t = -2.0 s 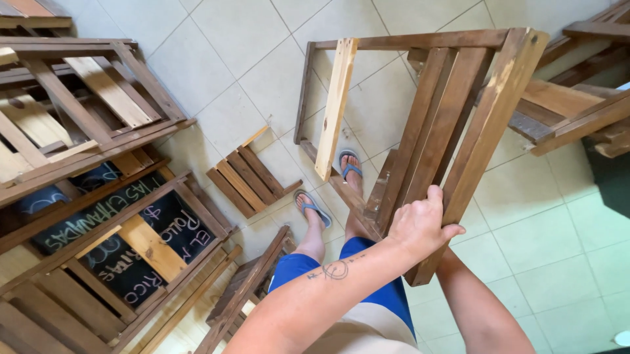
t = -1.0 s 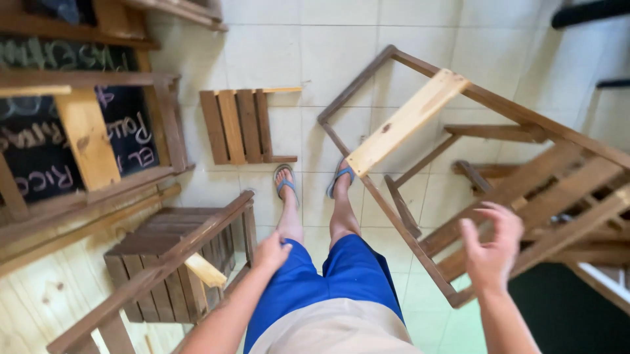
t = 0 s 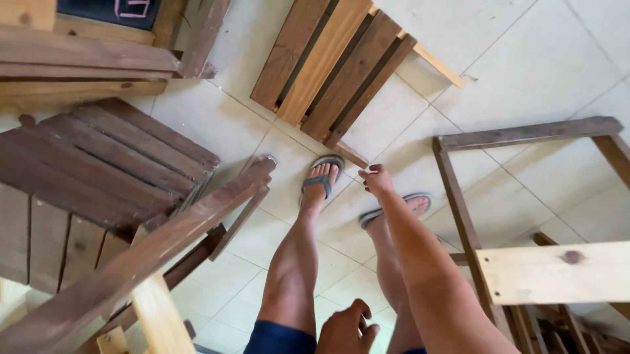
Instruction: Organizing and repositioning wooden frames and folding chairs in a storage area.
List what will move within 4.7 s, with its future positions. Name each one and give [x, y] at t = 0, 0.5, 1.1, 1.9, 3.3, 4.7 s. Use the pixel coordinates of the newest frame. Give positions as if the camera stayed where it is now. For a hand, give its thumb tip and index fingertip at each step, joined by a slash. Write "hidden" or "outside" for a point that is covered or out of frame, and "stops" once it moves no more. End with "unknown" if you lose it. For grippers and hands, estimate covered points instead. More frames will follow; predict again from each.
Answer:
detached slatted wooden chair seat: [335, 67] [331, 78] [323, 71] outside hidden hidden
left hand: [376, 327]/[367, 317] [334, 176]/[335, 166] [336, 164]/[324, 178] outside unknown
right hand: [359, 170]/[368, 169] [358, 164]/[359, 169] [311, 192]/[316, 198] [532, 331]/[550, 285] unknown

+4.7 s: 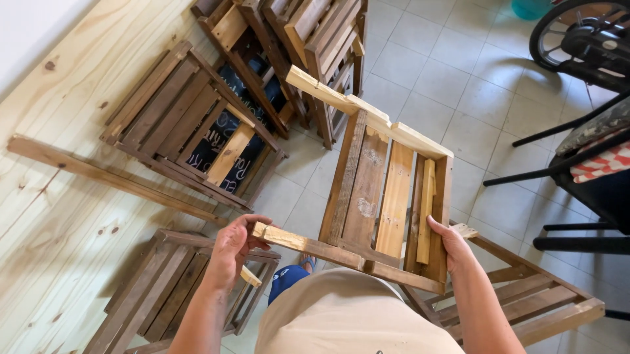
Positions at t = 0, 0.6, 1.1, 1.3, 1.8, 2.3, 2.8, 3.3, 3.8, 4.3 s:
detached slatted wooden chair seat: [386, 199] [375, 206] [353, 209] [351, 215] [372, 238] [367, 262] [344, 261] [331, 266] [326, 267] [320, 246]
left hand: [243, 226]/[268, 222] [257, 228]/[262, 214] [239, 218]/[246, 205] [235, 220]/[242, 209] [246, 275]/[252, 257] [253, 348]/[252, 325] outside/[238, 337] outside/[229, 342] outside/[219, 338] [259, 294]/[242, 275]
right hand: [426, 218]/[424, 221] [419, 228]/[419, 235] [399, 235]/[398, 247] [393, 237]/[392, 251] [415, 251]/[410, 261] [409, 274]/[406, 276] [396, 264]/[394, 265] [386, 266]/[388, 262] [379, 271]/[379, 262] [369, 268]/[379, 230]

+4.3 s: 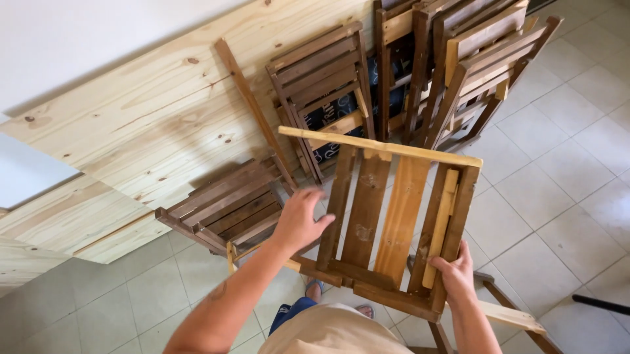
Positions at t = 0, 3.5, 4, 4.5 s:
detached slatted wooden chair seat: [392, 218] [195, 147] [201, 157] [201, 157]
left hand: [333, 217]/[327, 196] [254, 141]/[246, 138] [304, 100]/[297, 87] [306, 77]/[294, 61]

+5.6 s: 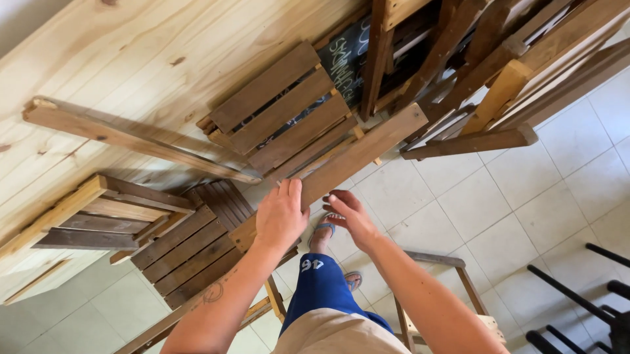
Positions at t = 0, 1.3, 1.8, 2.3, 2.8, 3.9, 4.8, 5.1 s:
wooden folding chair with slatted seat and orange crossbar: [310, 157] [344, 202] [347, 208] [371, 230] [410, 245] [431, 272] [405, 251] [394, 250]
left hand: [304, 214]/[297, 186] [290, 179]/[281, 179] [311, 250]/[309, 255] [342, 288]/[326, 285] [385, 300]/[376, 298] [405, 324]/[390, 322] [412, 309]/[389, 288] [402, 279]/[389, 266]
right hand: [330, 195]/[329, 192] [361, 241]/[364, 228] [377, 256]/[377, 244] [419, 298]/[425, 274] [458, 304]/[462, 281] [475, 338]/[483, 318] [386, 342]/[394, 300] outside

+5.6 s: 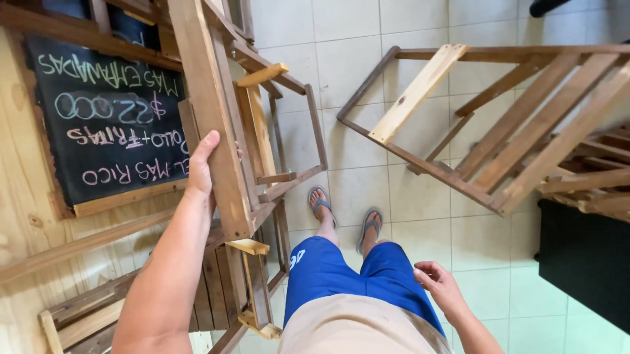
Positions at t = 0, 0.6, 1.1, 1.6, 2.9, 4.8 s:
wooden folding chair with slatted seat and orange crossbar: [251, 128] [339, 231] [373, 310] [416, 341] [425, 333] [452, 324]
left hand: [214, 131]/[234, 145] [300, 245]/[311, 243] [347, 317]/[350, 305] outside/[382, 347] outside [345, 285]/[335, 291]
right hand: [415, 270]/[413, 268] [461, 340]/[456, 337] outside outside outside unknown

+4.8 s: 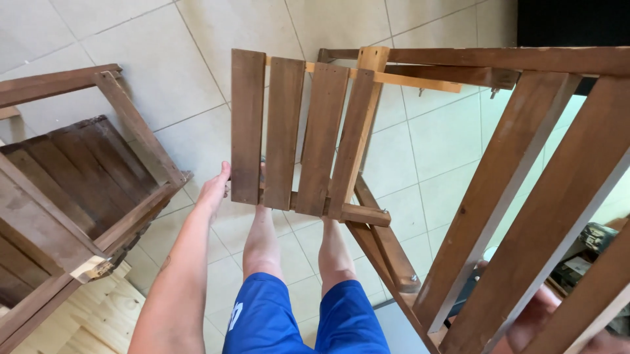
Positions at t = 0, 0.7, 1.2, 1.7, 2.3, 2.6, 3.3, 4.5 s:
wooden folding chair with slatted seat and orange crossbar: [404, 167] [414, 166] [426, 167] [443, 172] [439, 174] [438, 173] [431, 173] [454, 182]
left hand: [227, 159]/[230, 177] [285, 185]/[265, 179] [293, 172]/[267, 166] [306, 171]/[289, 171] [298, 173]/[287, 172] [297, 173]/[287, 174] [305, 170]/[292, 177] [444, 340]/[424, 291]

